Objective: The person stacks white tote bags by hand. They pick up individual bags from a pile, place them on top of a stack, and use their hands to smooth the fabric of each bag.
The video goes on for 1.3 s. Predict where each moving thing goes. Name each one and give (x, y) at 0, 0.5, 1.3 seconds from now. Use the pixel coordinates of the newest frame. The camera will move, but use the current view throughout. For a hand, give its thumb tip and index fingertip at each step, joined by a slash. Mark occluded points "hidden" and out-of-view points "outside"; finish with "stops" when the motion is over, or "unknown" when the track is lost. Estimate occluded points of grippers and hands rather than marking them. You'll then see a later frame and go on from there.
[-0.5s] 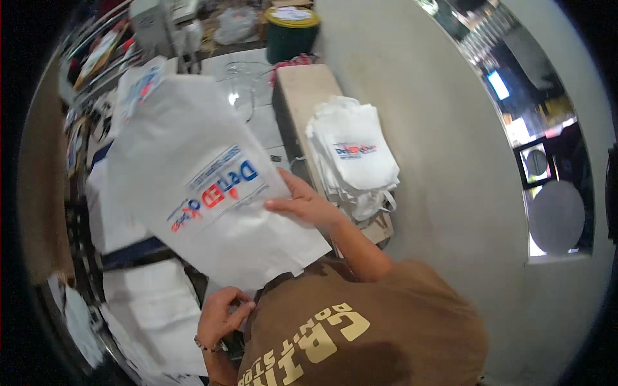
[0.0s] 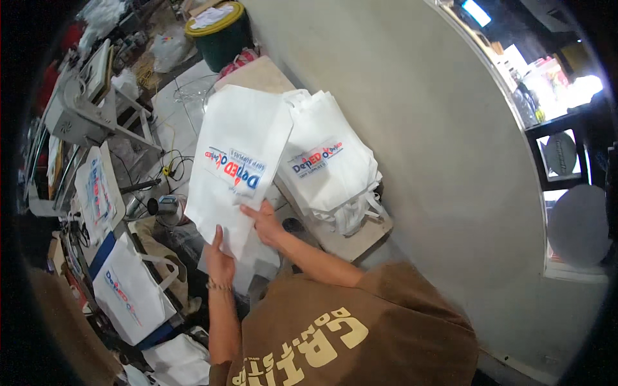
white tote bag with blue and red logo: (238, 161) (294, 157) (333, 153)
left hand: (216, 230)/(221, 222) (240, 165)/(230, 148) (257, 238)/(251, 221)
right hand: (244, 203)/(248, 187) (341, 190)/(347, 176) (345, 198)/(348, 196)

